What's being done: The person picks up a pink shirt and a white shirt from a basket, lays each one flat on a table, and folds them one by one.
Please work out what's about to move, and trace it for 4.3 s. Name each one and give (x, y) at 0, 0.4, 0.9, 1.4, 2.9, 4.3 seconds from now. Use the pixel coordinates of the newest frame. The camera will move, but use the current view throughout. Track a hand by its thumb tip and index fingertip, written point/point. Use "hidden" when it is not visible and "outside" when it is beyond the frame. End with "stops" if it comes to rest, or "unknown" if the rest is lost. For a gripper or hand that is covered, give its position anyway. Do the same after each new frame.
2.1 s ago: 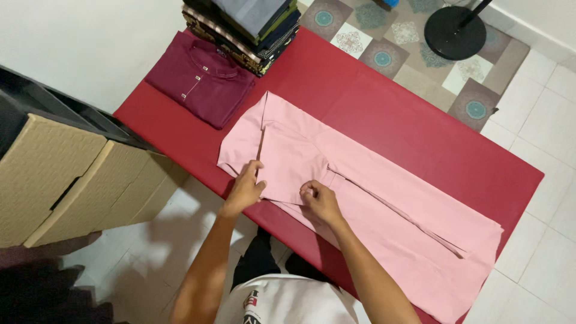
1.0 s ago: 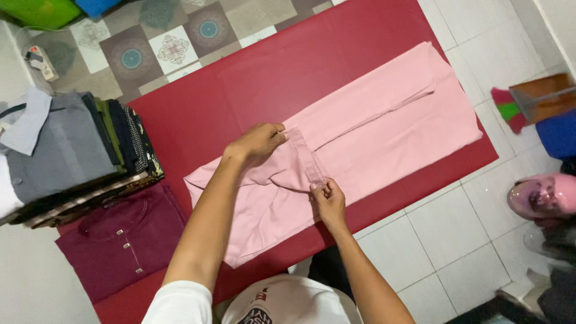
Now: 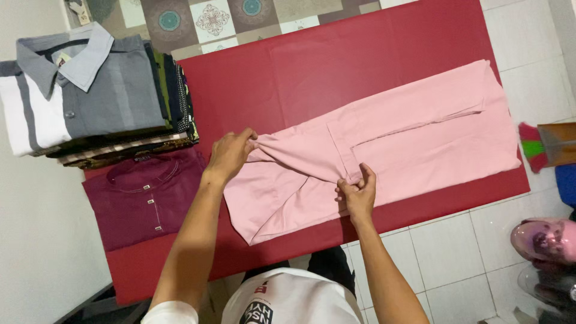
pink shirt: (369, 151) (370, 151) (370, 153) (370, 153) (347, 155) (305, 181)
left hand: (258, 144)/(254, 137) (262, 149)/(255, 142) (293, 170)/(299, 145) (394, 129)/(398, 125) (448, 99)/(449, 103) (250, 172)/(262, 166)
right hand: (341, 181)/(361, 166) (353, 171)/(363, 169) (310, 160)/(315, 136) (462, 156)/(470, 144) (462, 145)/(478, 143) (261, 222)/(264, 200)

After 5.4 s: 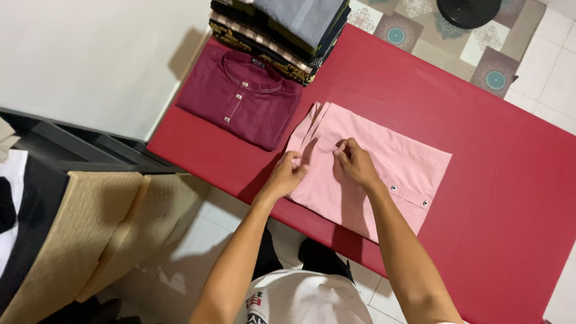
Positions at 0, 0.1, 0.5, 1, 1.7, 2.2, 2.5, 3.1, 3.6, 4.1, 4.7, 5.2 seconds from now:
pink shirt: (364, 171) (365, 172) (367, 171) (359, 179) (359, 175) (362, 173) (365, 177) (364, 166) (389, 167) (370, 164) (364, 167) (409, 163)
left hand: (304, 170)/(300, 158) (312, 179)/(302, 161) (297, 177)/(299, 162) (305, 181)/(306, 164) (335, 116)/(347, 97) (340, 116)/(336, 118) (329, 117)/(332, 105) (439, 180)/(439, 177) (428, 150)/(446, 151) (351, 122)/(360, 126) (374, 142)/(391, 118) (396, 131)/(414, 122)
right hand: (336, 152)/(342, 150) (337, 152)/(342, 150) (339, 150)/(344, 148) (338, 116)/(342, 118) (342, 113)/(348, 93) (406, 138)/(415, 143) (420, 132)/(425, 135) (417, 202)/(429, 209) (401, 208)/(435, 183) (326, 175)/(354, 155) (355, 184)/(387, 178) (418, 202)/(429, 190)

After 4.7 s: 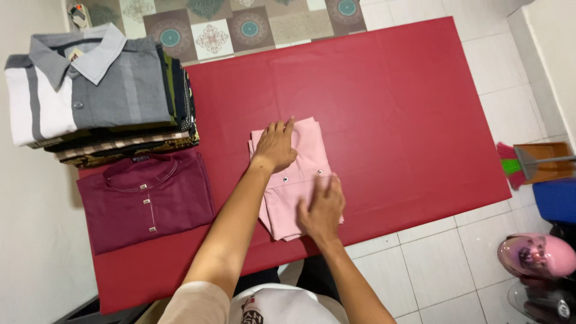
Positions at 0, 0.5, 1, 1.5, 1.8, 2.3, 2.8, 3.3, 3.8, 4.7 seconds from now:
pink shirt: (297, 180) (329, 164) (321, 178) (318, 179) (319, 179) (314, 176) (317, 173) (324, 175) stops
left hand: (289, 152)/(288, 120) (295, 141)/(303, 124) (262, 198)/(273, 192) (265, 157)/(262, 157) (262, 156)/(262, 159) (261, 157)/(257, 158) (278, 183)/(277, 184) (287, 200)/(281, 197) (286, 199)/(283, 196) (267, 167)/(261, 171)
right hand: (300, 199)/(321, 174) (358, 180)/(358, 164) (356, 205)/(345, 193) (333, 134)/(332, 118) (289, 149)/(284, 144) (279, 134)/(271, 131) (355, 153)/(361, 154) (360, 175)/(363, 169) (361, 181)/(361, 172) (364, 139)/(370, 140)

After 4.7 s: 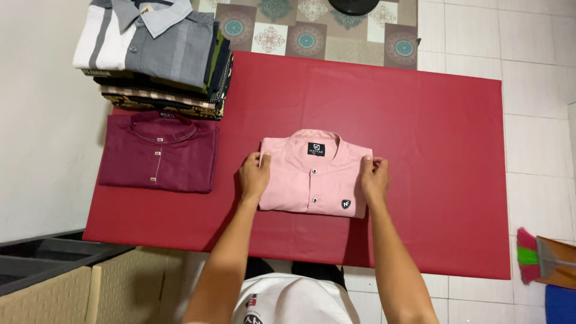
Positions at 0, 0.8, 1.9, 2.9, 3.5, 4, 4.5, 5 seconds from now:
pink shirt: (314, 176) (302, 179) (113, 135) (119, 151) stops
left hand: (267, 155)/(262, 159) (274, 165)/(273, 165) (111, 130)/(101, 114) (125, 138)/(113, 114) outside outside outside outside
right hand: (366, 159)/(372, 163) (337, 174)/(341, 177) (206, 140)/(230, 128) (164, 137)/(181, 114) outside outside outside outside

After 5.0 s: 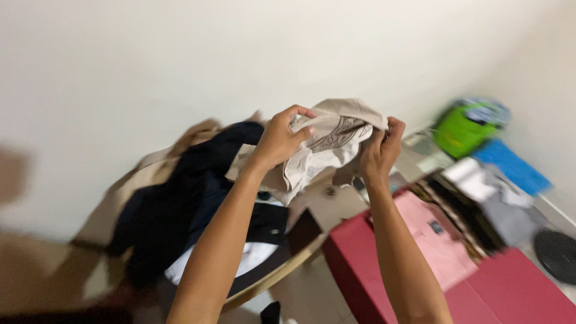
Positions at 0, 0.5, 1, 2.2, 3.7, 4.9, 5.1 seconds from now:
off-white printed T-shirt: (328, 140) (449, 243) (489, 310) (422, 278) (397, 294) (447, 286) (452, 282)
left hand: (313, 131)/(312, 119) (474, 221)/(485, 210) (546, 271)/(559, 271) (502, 294)/(502, 289) (459, 271)/(451, 265) (480, 251)/(485, 245) (486, 235)/(495, 243)
right hand: (382, 123)/(384, 121) (543, 278)/(550, 273) outside outside outside (444, 282)/(453, 280) (477, 290)/(477, 286)

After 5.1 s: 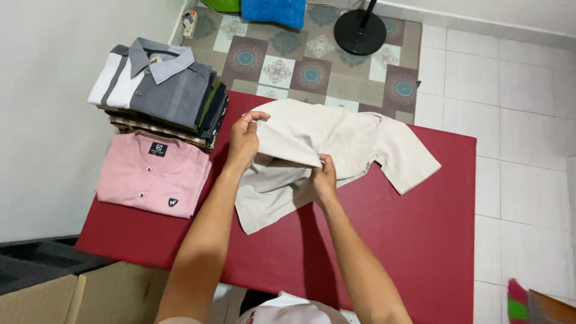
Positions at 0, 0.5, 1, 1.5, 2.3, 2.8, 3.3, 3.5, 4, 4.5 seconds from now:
off-white printed T-shirt: (324, 148) (320, 125) (313, 151) (356, 48) (314, 171) (316, 174) (314, 176) (314, 188) (322, 196) (326, 199)
left hand: (254, 121)/(268, 119) (252, 77)/(267, 62) (257, 113)/(250, 88) (255, 14)/outside (293, 254)/(302, 232) (247, 191)/(228, 176) (218, 184)/(215, 182) (214, 208)/(210, 201) (255, 269)/(256, 259) (238, 219)/(223, 212)
right hand: (312, 160)/(311, 155) (396, 148)/(400, 139) (385, 160)/(389, 152) (481, 99)/(485, 78) (418, 203)/(439, 197) (364, 219)/(366, 223) (390, 215)/(389, 210) (402, 214)/(401, 209) (394, 236)/(402, 223) (401, 249)/(407, 229)

